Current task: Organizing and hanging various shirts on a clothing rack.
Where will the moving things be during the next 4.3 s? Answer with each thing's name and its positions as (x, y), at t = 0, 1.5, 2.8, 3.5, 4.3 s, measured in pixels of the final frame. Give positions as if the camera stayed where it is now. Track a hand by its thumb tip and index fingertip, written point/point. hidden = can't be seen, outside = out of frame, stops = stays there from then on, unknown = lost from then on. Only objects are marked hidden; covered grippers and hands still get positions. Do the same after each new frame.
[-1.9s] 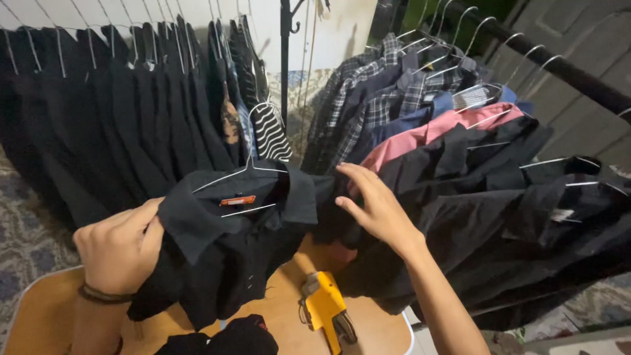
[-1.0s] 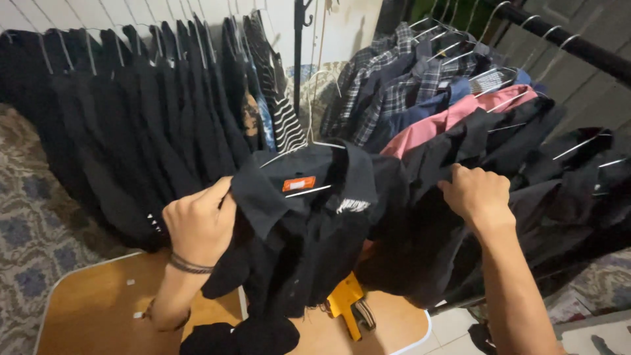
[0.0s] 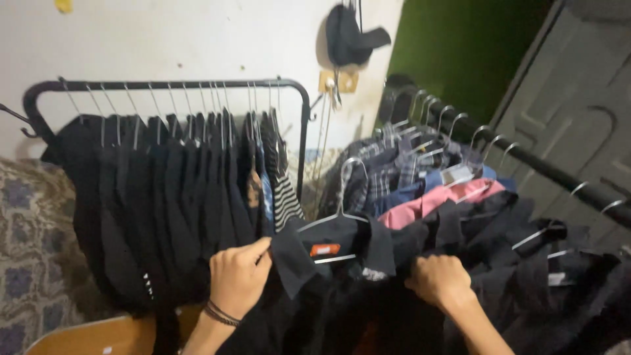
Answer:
black collared shirt with orange label on hanger: (330, 291) (270, 290) (271, 296) (277, 299) (296, 299)
plain black collared shirts on hangers: (458, 232) (431, 243) (429, 240) (426, 235) (422, 221)
pink shirt on hanger: (429, 202) (429, 202) (429, 202) (397, 195) (394, 183)
left hand: (270, 251)/(270, 241) (187, 243)/(184, 233) (199, 253)/(196, 248) (207, 257)/(205, 249) (222, 261)/(223, 248)
right hand: (407, 283)/(424, 275) (439, 218)/(462, 214) (448, 189)/(475, 192) (435, 187)/(451, 178) (437, 176)/(441, 149)

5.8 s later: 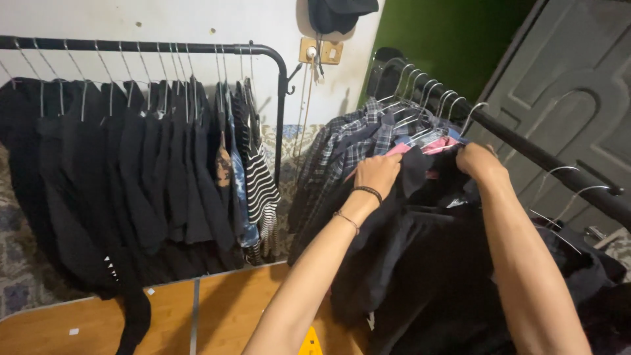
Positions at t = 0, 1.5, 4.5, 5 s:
black collared shirt with orange label on hanger: (414, 222) (390, 234) stops
left hand: (398, 162)/(397, 163) (397, 352)/(400, 321) outside outside
right hand: (464, 161)/(465, 163) (454, 268)/(467, 257) unknown

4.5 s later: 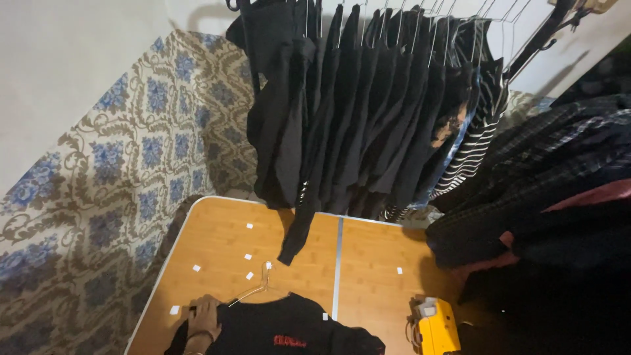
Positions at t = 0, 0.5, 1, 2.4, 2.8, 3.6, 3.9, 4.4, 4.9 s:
black long-sleeve shirt with red logo on hanger: (271, 330) (276, 325) (277, 313) (328, 280) (368, 255) (354, 240) (379, 241) (364, 266) (408, 295)
small white sticker: (325, 317) (325, 317) (334, 286) hidden hidden (434, 173) (425, 170) hidden hidden
left hand: (220, 323)/(216, 298) (228, 304)/(224, 302) (201, 311)/(201, 300) (242, 181)/(221, 176) (296, 206)/(289, 201) (312, 185)/(307, 182) (345, 216)/(345, 210) (381, 299)/(379, 257) (380, 226)/(379, 201)

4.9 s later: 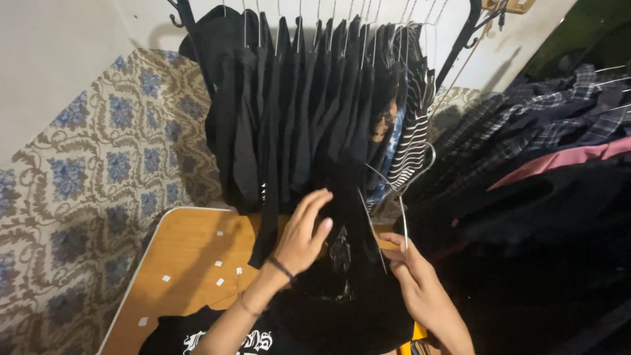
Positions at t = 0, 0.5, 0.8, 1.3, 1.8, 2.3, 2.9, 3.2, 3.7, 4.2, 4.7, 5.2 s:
black long-sleeve shirt with red logo on hanger: (335, 271) (324, 257) (321, 265) (300, 285) (293, 294) (284, 304) (287, 301) (286, 300) (296, 302) (297, 305) (294, 257) (310, 225)
small white sticker: hidden hidden hidden hidden hidden (318, 243) (326, 242) (366, 247) hidden hidden hidden hidden
left hand: (330, 221)/(330, 199) (301, 205)/(313, 185) (318, 223)/(316, 187) (292, 232)/(291, 205) (290, 254)/(296, 223) (275, 267)/(282, 235) (277, 269)/(283, 238) (275, 267)/(281, 238) (285, 270)/(291, 243) (297, 265)/(309, 250) (244, 234)/(244, 228) (234, 163)/(236, 169)
right hand: (394, 264)/(381, 235) (304, 313)/(304, 270) (263, 317)/(275, 271) (304, 271)/(303, 257) (325, 232)/(325, 221) (319, 235)/(316, 240) (330, 237)/(326, 239) (374, 245)/(370, 246) (361, 245)/(355, 231) (307, 249)/(306, 242) (384, 178)/(384, 176) (416, 142)/(419, 140)

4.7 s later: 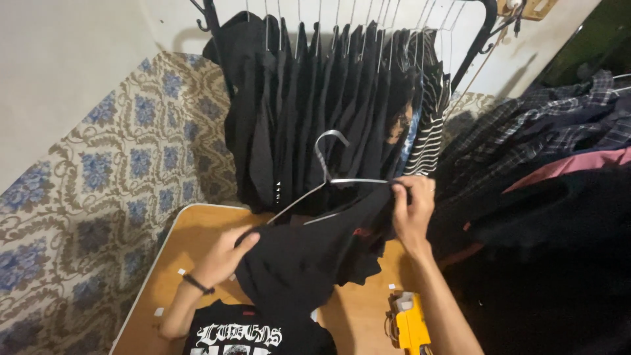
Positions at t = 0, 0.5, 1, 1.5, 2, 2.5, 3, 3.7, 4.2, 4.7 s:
black long-sleeve shirt with red logo on hanger: (306, 261) (323, 230) (325, 233) (320, 242) (306, 238) (304, 223) (292, 171) (277, 173) (293, 211) (256, 219)
left hand: (257, 236)/(256, 230) (250, 167)/(252, 173) (267, 181)/(266, 174) (269, 188)/(270, 179) (249, 184)/(249, 177) (228, 168)/(228, 163) (168, 93)/(173, 85) (142, 77)/(150, 83) (185, 123)/(183, 125) (122, 160)/(123, 162)
right hand: (398, 186)/(398, 183) (432, 150)/(435, 148) (434, 164)/(435, 163) (421, 171)/(422, 168) (395, 175)/(395, 168) (381, 167)/(399, 138) (420, 91)/(454, 54) (384, 192)/(361, 189) (347, 259)/(333, 257) (353, 285)/(345, 286)

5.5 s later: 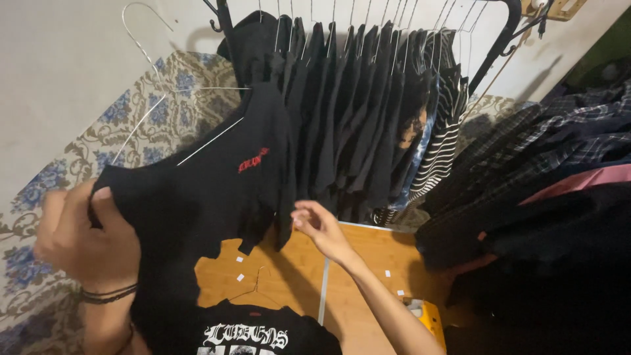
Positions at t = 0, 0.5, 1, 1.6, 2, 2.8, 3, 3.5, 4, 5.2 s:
black long-sleeve shirt with red logo on hanger: (202, 197) (261, 192) (258, 178) (235, 169) (269, 163) (298, 141) (316, 140) (322, 145) (314, 149) (329, 156)
left hand: (104, 188)/(98, 186) (195, 157)/(192, 151) (199, 135)/(196, 130) (145, 113)/(139, 105) (226, 133)/(223, 123) (256, 101)/(252, 95) (292, 89)/(291, 85) (315, 86)/(312, 80) (342, 118)/(338, 110) (334, 160)/(327, 129)
right hand: (297, 222)/(295, 208) (336, 130)/(321, 102) (340, 123)/(337, 88) (343, 125)/(349, 88) (339, 124)/(348, 88) (340, 125)/(354, 99) (332, 122)/(341, 104) (322, 80)/(310, 92) (327, 94)/(328, 92) (337, 85)/(340, 75)

